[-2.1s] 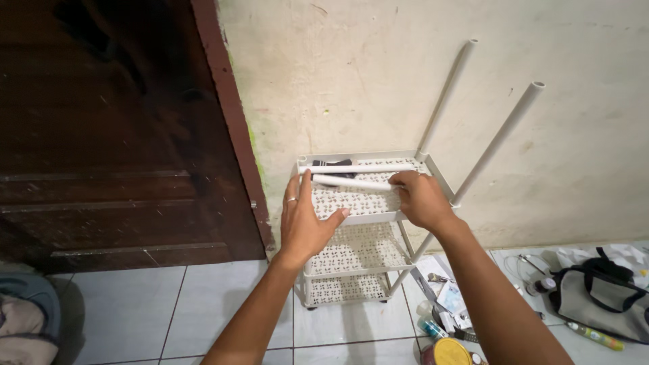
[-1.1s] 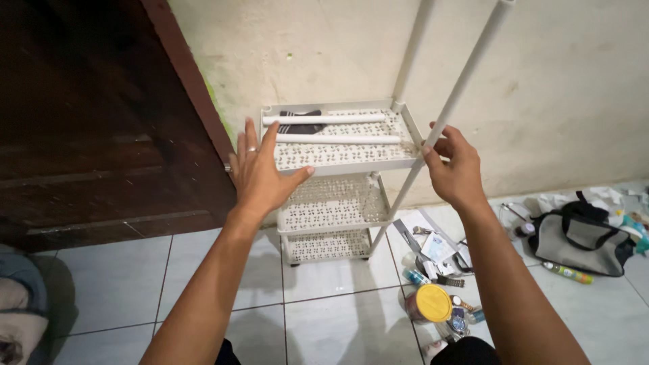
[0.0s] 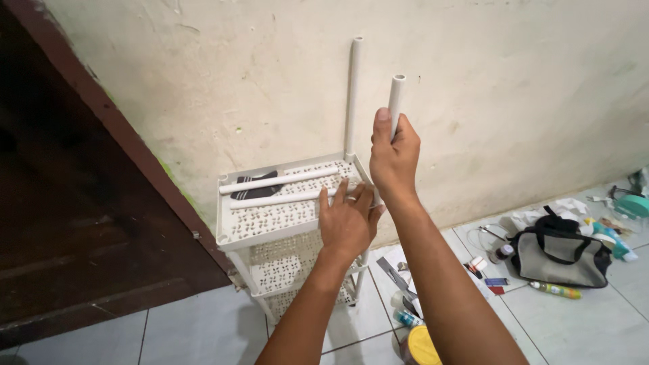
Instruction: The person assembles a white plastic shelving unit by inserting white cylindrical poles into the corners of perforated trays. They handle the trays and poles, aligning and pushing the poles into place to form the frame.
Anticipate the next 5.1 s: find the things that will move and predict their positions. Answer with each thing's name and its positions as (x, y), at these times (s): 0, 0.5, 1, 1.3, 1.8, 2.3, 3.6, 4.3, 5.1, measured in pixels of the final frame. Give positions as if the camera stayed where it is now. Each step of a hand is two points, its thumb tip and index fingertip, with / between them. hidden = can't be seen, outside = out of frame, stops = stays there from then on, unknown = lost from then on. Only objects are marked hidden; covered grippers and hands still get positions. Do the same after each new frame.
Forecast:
left hand: (380, 207)/(370, 188) (381, 205)/(370, 192) (373, 214)/(368, 191) (371, 219)/(370, 196) (373, 219)/(371, 200) (375, 218)/(372, 198) (374, 218)/(371, 199) (372, 217)/(369, 197) (362, 206)/(345, 184)
right hand: (383, 110)/(376, 136) (385, 108)/(380, 138) (371, 90)/(381, 117) (377, 93)/(379, 116) (390, 65)/(393, 103) (386, 84)/(393, 94) (371, 103)/(386, 109) (370, 107)/(379, 121) (394, 74)/(381, 100)

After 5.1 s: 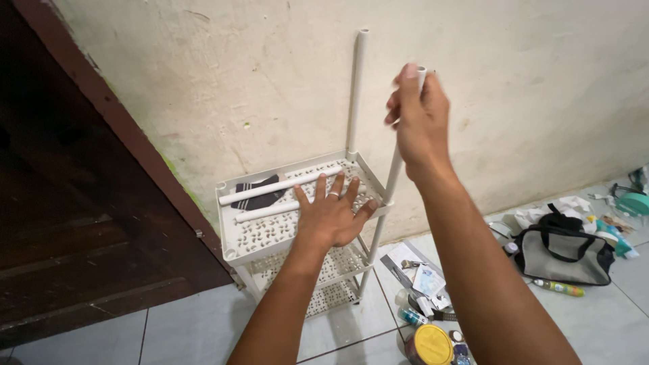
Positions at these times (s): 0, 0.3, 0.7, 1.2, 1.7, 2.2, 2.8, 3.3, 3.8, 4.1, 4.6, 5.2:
right hand: (415, 62)/(398, 90) (429, 34)/(410, 84) (396, 78)/(401, 82) (409, 72)/(407, 109) (403, 111)/(403, 144) (387, 92)/(392, 116) (385, 103)/(388, 112) (387, 99)/(399, 128) (379, 99)/(385, 130) (383, 107)/(389, 120) (384, 97)/(394, 126) (378, 101)/(381, 130)

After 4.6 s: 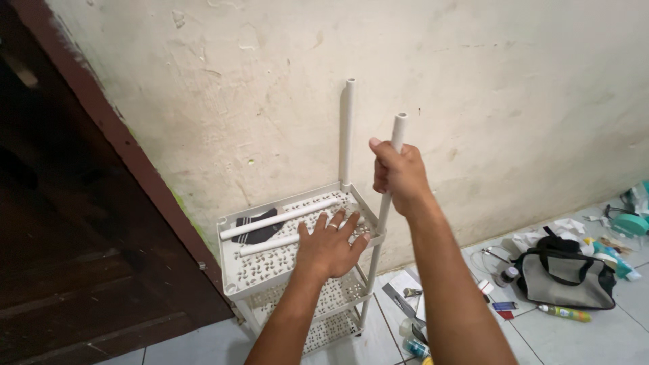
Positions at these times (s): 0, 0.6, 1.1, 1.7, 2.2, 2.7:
right hand: (375, 140)/(386, 165) (370, 143)/(374, 169) (356, 171)/(371, 174) (363, 157)/(379, 155) (370, 142)/(382, 165) (367, 138)/(372, 167)

